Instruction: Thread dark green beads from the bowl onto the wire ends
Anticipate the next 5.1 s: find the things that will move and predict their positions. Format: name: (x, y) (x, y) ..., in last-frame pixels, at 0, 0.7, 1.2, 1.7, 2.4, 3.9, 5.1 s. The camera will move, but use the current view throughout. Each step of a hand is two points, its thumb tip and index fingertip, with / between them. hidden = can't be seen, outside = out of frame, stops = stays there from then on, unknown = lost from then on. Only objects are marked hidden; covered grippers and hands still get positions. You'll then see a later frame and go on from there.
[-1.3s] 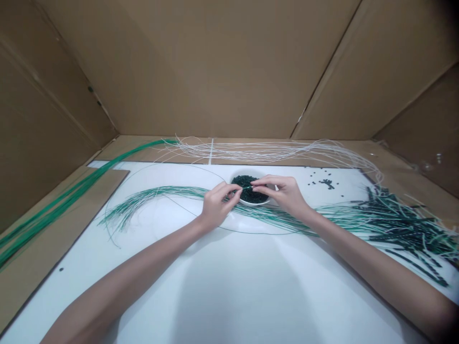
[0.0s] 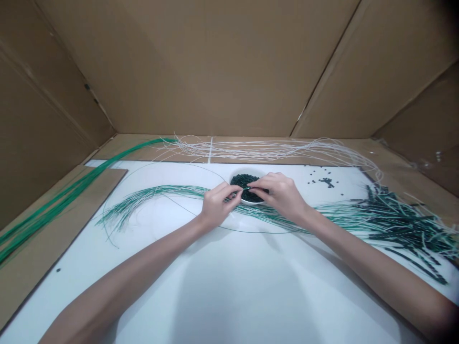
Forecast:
thin green wire with beads: (244, 188) (244, 188) (244, 187) (245, 188) (245, 188) (242, 186) (249, 176)
left hand: (240, 193)/(243, 192) (240, 193)/(242, 191) (240, 192)/(243, 192) (241, 193)/(242, 191) (240, 193)/(243, 192) (236, 191)/(237, 193) (242, 175)/(245, 182)
right hand: (252, 189)/(247, 189) (249, 191)/(252, 191) (252, 190)/(250, 189) (254, 189)/(252, 189) (253, 189)/(250, 189) (256, 188)/(250, 189) (269, 171)/(266, 176)

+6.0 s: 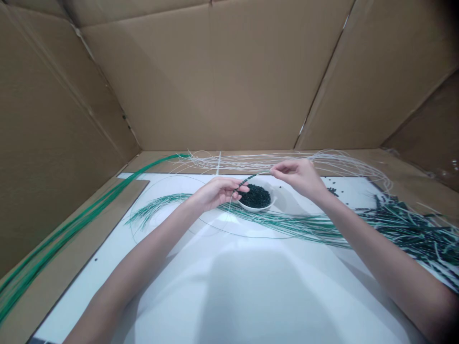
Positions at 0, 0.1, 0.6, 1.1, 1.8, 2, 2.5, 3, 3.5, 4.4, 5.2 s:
thin green wire with beads: (246, 181) (245, 181) (246, 182) (245, 181) (244, 180) (244, 180) (244, 181) (243, 184) (243, 184) (242, 191) (243, 192)

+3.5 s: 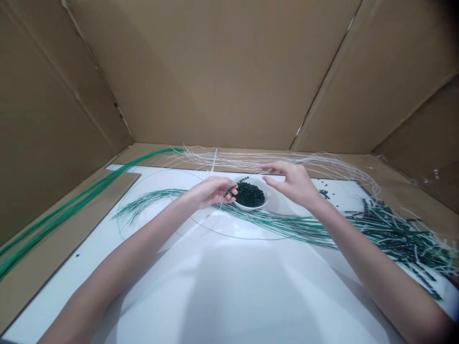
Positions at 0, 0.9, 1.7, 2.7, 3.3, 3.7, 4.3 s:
right hand: (265, 178)/(261, 171) (243, 194)/(236, 191) (244, 192)/(238, 191) (251, 190)/(247, 190) (249, 189)/(247, 190) (255, 193)/(246, 186) (259, 190)/(249, 184)

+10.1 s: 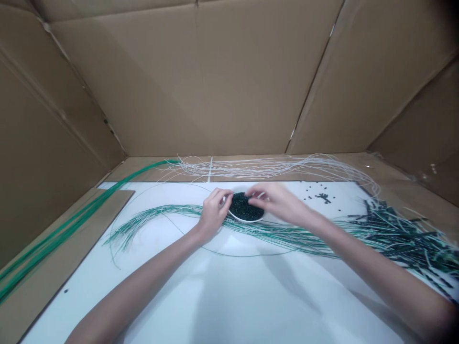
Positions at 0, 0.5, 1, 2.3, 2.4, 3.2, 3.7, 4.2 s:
thin green wire with beads: (233, 194) (235, 197) (238, 201) stops
left hand: (231, 198)/(234, 197) (232, 200)/(234, 198) (235, 203)/(237, 202) (236, 205)/(238, 203) stops

